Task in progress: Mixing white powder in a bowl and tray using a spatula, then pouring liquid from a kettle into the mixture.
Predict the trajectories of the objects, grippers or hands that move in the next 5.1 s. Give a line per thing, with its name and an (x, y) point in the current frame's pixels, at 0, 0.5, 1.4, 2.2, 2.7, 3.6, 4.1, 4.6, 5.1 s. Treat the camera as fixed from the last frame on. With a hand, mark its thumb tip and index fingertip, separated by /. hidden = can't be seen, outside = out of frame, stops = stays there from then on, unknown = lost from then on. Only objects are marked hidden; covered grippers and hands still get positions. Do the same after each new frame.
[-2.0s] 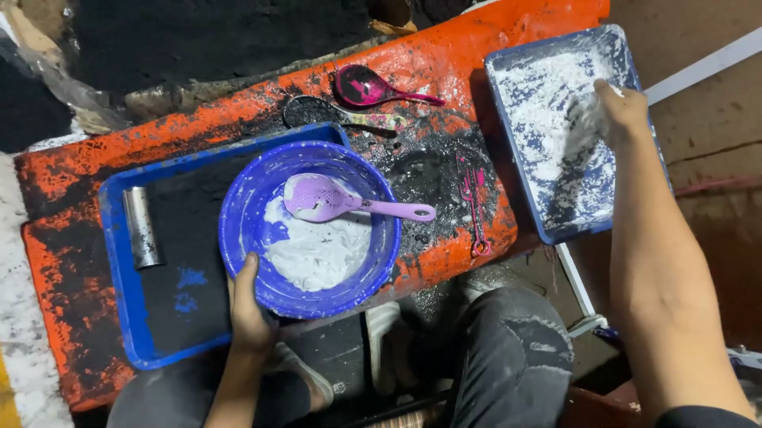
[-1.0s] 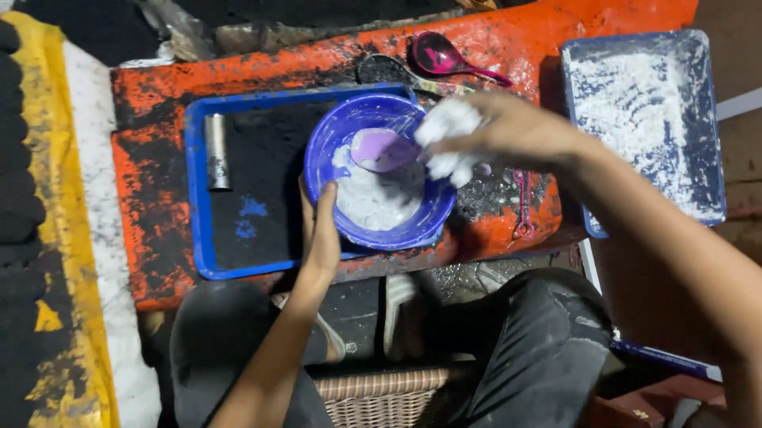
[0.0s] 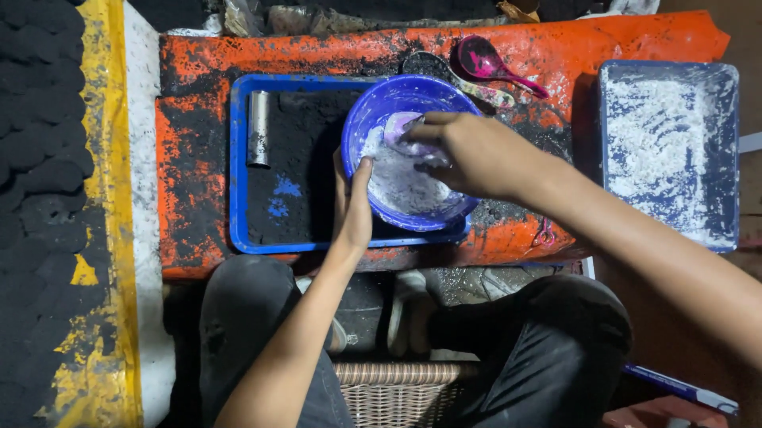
lilac plastic rice paddle: (407, 128) (426, 135) (438, 134) (447, 143) (447, 145) (448, 147) (440, 145) (449, 146) (448, 145)
blue-grey tray of white powder: (669, 155) (669, 155) (668, 158) (655, 127) (653, 119) (651, 116) (651, 116) (656, 112) (688, 101)
left hand: (379, 148)/(352, 135) (380, 149)/(352, 139) (372, 152)/(343, 132) (382, 159)/(351, 138) (380, 158)/(350, 139) (372, 166)/(354, 143) (390, 159)/(355, 145) stops
right hand: (429, 171)/(404, 141) (459, 205)/(429, 180) (608, 215)/(597, 191) (572, 211)/(581, 173) (553, 185)/(566, 174) (613, 137)/(599, 172) (465, 172)/(463, 146) (555, 149)/(581, 120) (616, 176)/(626, 174)

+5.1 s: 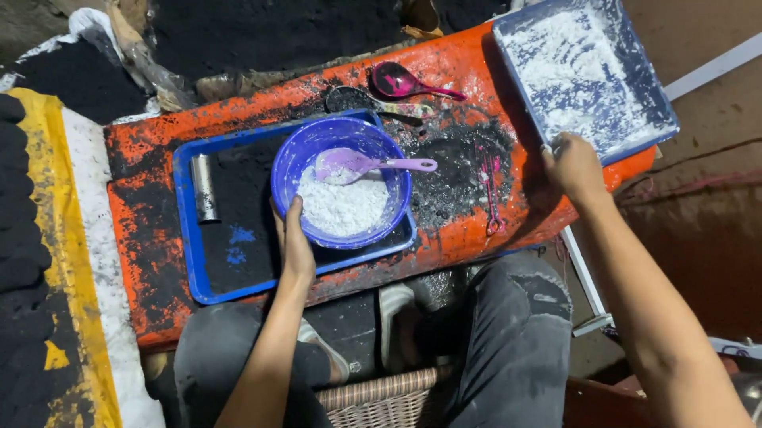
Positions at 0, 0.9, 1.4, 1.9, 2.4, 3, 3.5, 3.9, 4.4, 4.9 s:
round blue plastic bowl: (342, 182) (315, 172) (298, 165) (298, 165) (300, 166) (322, 175) (323, 200) (407, 213) (585, 286) (589, 293)
lilac plastic rice paddle: (363, 164) (336, 152) (319, 144) (320, 144) (323, 145) (343, 157) (319, 178) (435, 196) (629, 277) (619, 287)
bright pink spatula: (491, 187) (491, 178) (503, 158) (467, 183) (495, 149) (480, 150) stops
left hand: (303, 191)/(277, 184) (273, 181)/(251, 181) (260, 189)/(235, 180) (260, 190)/(235, 180) (263, 188)/(237, 178) (281, 189)/(261, 181) (283, 201)/(265, 190) (344, 228)/(337, 198) (532, 291)/(517, 266) (547, 290)/(520, 258)
right hand: (545, 154)/(554, 149) (484, 210)/(505, 202) (518, 191)/(527, 185) (504, 219)/(501, 207) (518, 185)/(518, 180) (465, 122)/(469, 127) (334, 204)/(315, 184) (524, 237)/(504, 201) outside outside

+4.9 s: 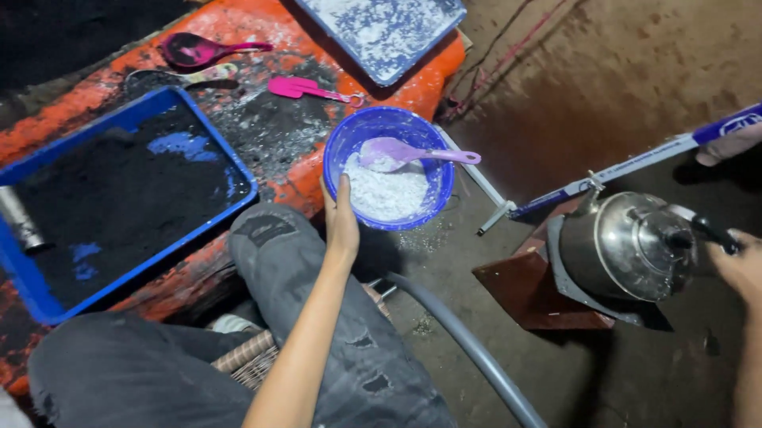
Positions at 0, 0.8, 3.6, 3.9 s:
round blue plastic bowl: (388, 168) (398, 176) (415, 170) (407, 171)
lilac plastic rice paddle: (407, 153) (413, 165) (426, 160) (417, 160)
steel kettle with black handle: (627, 246) (622, 245) hidden (589, 210)
left hand: (341, 177)/(331, 162) (358, 180)/(342, 168) (387, 177)/(368, 168) (375, 180)/(358, 169)
right hand: (709, 242)/(715, 247) (716, 181)/(746, 192) unknown

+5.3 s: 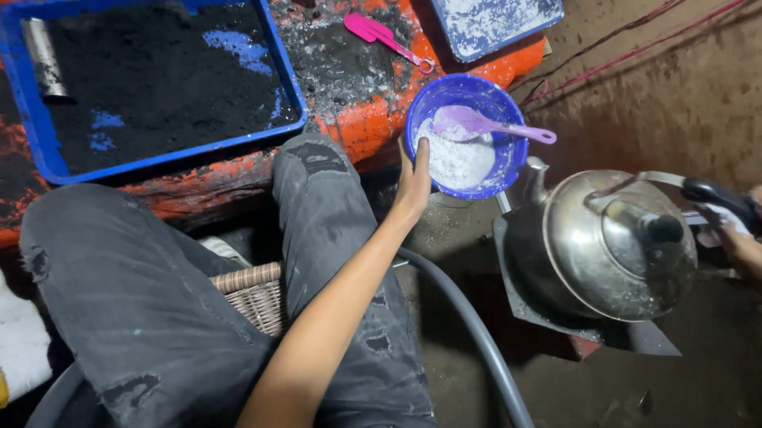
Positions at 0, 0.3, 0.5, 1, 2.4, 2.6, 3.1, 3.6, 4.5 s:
round blue plastic bowl: (467, 136) (466, 132) (464, 140) (463, 138) (466, 146) (466, 145) (451, 124) (456, 126) (458, 125)
lilac plastic rice paddle: (482, 125) (480, 121) (475, 130) (471, 127) (476, 136) (477, 133) (466, 110) (471, 111) (474, 112)
steel kettle with black handle: hidden hidden hidden (592, 247) (595, 277) (609, 274) (673, 268) (645, 284) (663, 307)
left hand: (429, 139)/(408, 137) (432, 135)/(409, 130) (437, 142)/(414, 131) (430, 147)/(412, 126) (432, 149)/(412, 134) (431, 148)/(408, 136) (410, 139)/(384, 134) (414, 139)/(391, 129) (417, 140)/(387, 132)

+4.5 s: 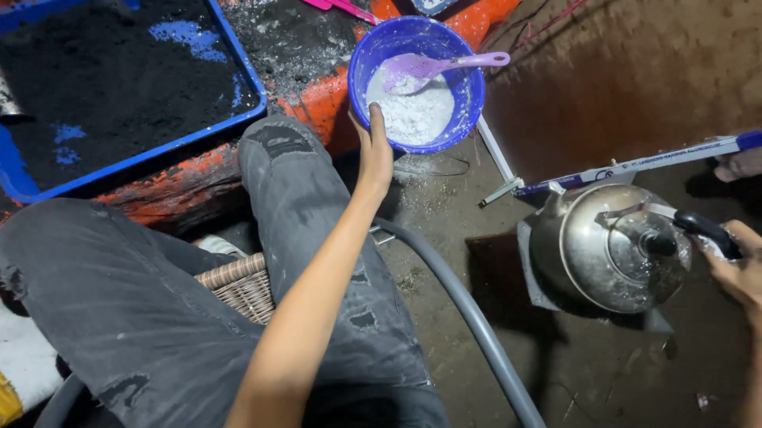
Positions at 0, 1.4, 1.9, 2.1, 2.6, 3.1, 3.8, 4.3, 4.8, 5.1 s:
round blue plastic bowl: (417, 84) (422, 90) (430, 75) (391, 44) (113, 24) (53, 45) (77, 46) (70, 46) (64, 45) (58, 59)
lilac plastic rice paddle: (431, 68) (436, 72) (457, 60) (425, 27) outside (71, 25) (92, 3) (82, 15) (72, 27) (65, 35)
steel kettle with black handle: (613, 248) hidden (636, 233) (610, 226) (610, 226) (610, 226) (610, 226) (610, 226) hidden hidden
left hand: (371, 107)/(347, 103) (382, 108)/(360, 103) (363, 86)/(360, 72) (306, 50)/(325, 37) (15, 60)/(35, 50) outside (19, 91)/(26, 83) (117, 107)/(118, 98) outside (0, 95)/outside

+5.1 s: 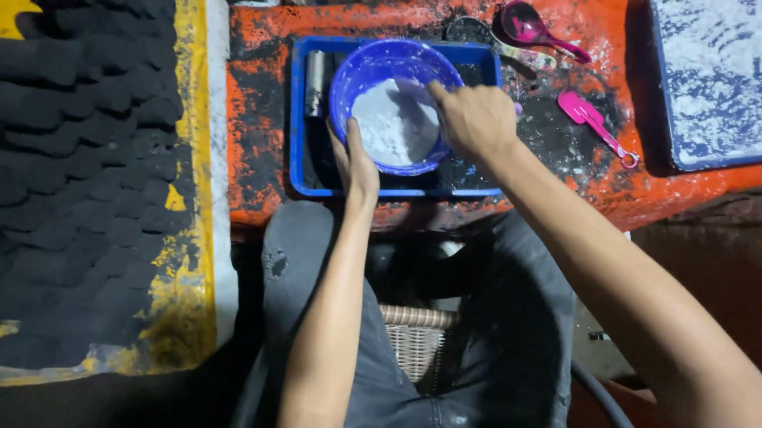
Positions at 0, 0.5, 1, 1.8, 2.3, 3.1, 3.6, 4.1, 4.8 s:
round blue plastic bowl: (396, 107) (408, 114) (413, 115) (421, 125) (423, 124) (425, 124) (425, 124) (424, 124) (422, 118)
lilac plastic rice paddle: (423, 97) (424, 130) (453, 95) (462, 136) (459, 142) (450, 152) (445, 152) (440, 137) (406, 121)
left hand: (351, 120)/(332, 115) (366, 126)/(341, 116) (377, 137)/(352, 108) (385, 143)/(367, 105) (383, 146)/(376, 107) (386, 141)/(369, 105) (384, 144)/(372, 107) (387, 137)/(365, 102) (382, 135)/(363, 105)
right hand: (447, 114)/(434, 92) (459, 158)/(438, 128) (476, 111)/(470, 90) (475, 135)/(470, 126) (468, 136)/(467, 128) (458, 154)/(459, 154) (457, 155)/(453, 158) (458, 145)/(441, 126) (439, 140)/(414, 123)

